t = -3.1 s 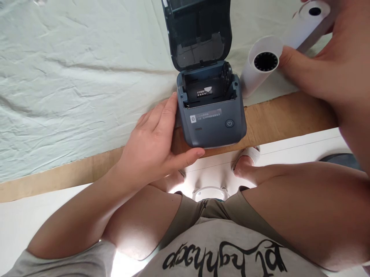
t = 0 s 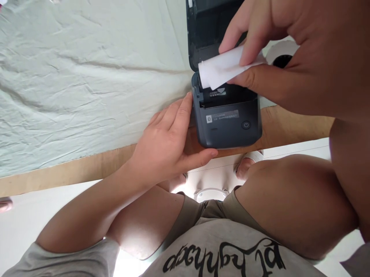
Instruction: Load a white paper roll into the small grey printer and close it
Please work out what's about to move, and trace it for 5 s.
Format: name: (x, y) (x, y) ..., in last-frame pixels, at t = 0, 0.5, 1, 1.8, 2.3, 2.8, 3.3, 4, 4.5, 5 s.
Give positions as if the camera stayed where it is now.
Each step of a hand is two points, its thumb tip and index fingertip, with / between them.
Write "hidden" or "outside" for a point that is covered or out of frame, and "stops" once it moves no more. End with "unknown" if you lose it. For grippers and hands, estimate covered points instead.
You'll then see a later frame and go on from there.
thick white paper roll with small core: (230, 67) (226, 87) (226, 98) (228, 118) (229, 118) (229, 116) (228, 117) (227, 112) (226, 116) (226, 118)
left hand: (215, 152)/(199, 95) (214, 153)/(200, 95) (215, 151)/(217, 104) (208, 148)/(217, 123) (215, 152)/(215, 99) (212, 148)/(213, 103) (211, 148)/(215, 96) (214, 150)/(198, 88) (218, 154)/(202, 96) (226, 152)/(198, 98)
right hand: (235, 71)/(227, 67) (216, 88)/(231, 75) (230, 109)/(238, 108) (266, 37)/(232, 24) (227, 77)/(219, 62) (232, 84)/(224, 59) (235, 83)/(224, 65) (242, 88)/(234, 59) (250, 85)/(234, 60) (248, 86)/(227, 60)

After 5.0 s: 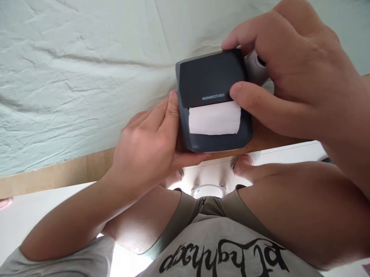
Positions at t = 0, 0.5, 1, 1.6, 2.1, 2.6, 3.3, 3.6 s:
left hand: (216, 155)/(186, 96) (204, 150)/(194, 96) (208, 155)/(183, 84) (215, 149)/(184, 86) (203, 148)/(175, 88) (209, 150)/(179, 88) (209, 151)/(194, 92) (209, 150)/(194, 93)
right hand: (235, 84)/(216, 52) (232, 89)/(214, 53) (231, 84)/(216, 54) (225, 84)/(214, 52) (221, 108)/(221, 43) (226, 110)/(226, 40) (226, 105)/(230, 41) (228, 112)/(233, 32)

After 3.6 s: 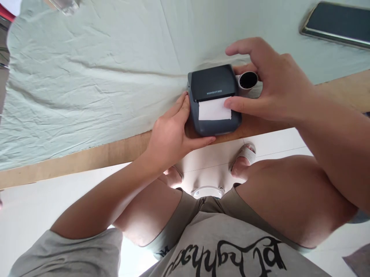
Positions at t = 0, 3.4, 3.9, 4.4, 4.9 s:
thick white paper roll with small core: (214, 109) hidden (274, 39) stops
thin white paper roll with wide black core: (247, 83) (247, 83) (247, 83) (245, 73) (246, 76)
left hand: (210, 137)/(199, 94) (205, 139)/(207, 100) stops
right hand: (223, 105)/(225, 55) (269, 64)/(260, 65) (241, 86)/(233, 66) (237, 82)/(235, 63) (235, 83)/(236, 65)

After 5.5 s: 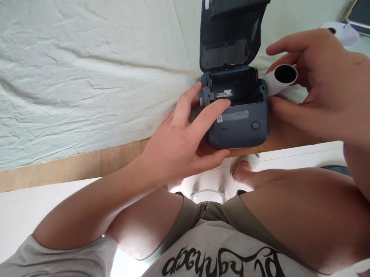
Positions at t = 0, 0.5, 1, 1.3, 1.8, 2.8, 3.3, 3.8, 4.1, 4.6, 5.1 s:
thin white paper roll with wide black core: (279, 79) (273, 67) (264, 51) (250, 61) (234, 85) (234, 99) (237, 106) (237, 107) (241, 118) stops
left hand: (216, 149)/(225, 103) (215, 149)/(226, 103) (218, 150)/(224, 103) (221, 150)/(227, 104) (218, 148)/(225, 103) (216, 151)/(235, 108) (218, 151)/(232, 125) (220, 149)/(230, 123) (220, 149)/(228, 100) (223, 153)/(218, 88) (224, 151)/(202, 97)

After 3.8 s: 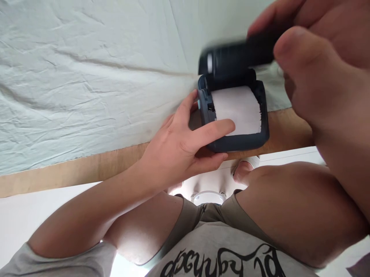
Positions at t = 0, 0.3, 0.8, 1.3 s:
thin white paper roll with wide black core: (236, 110) (241, 121) stops
left hand: (220, 152)/(231, 126) (221, 153)/(227, 102) (224, 156)/(217, 90) (224, 154)/(202, 99)

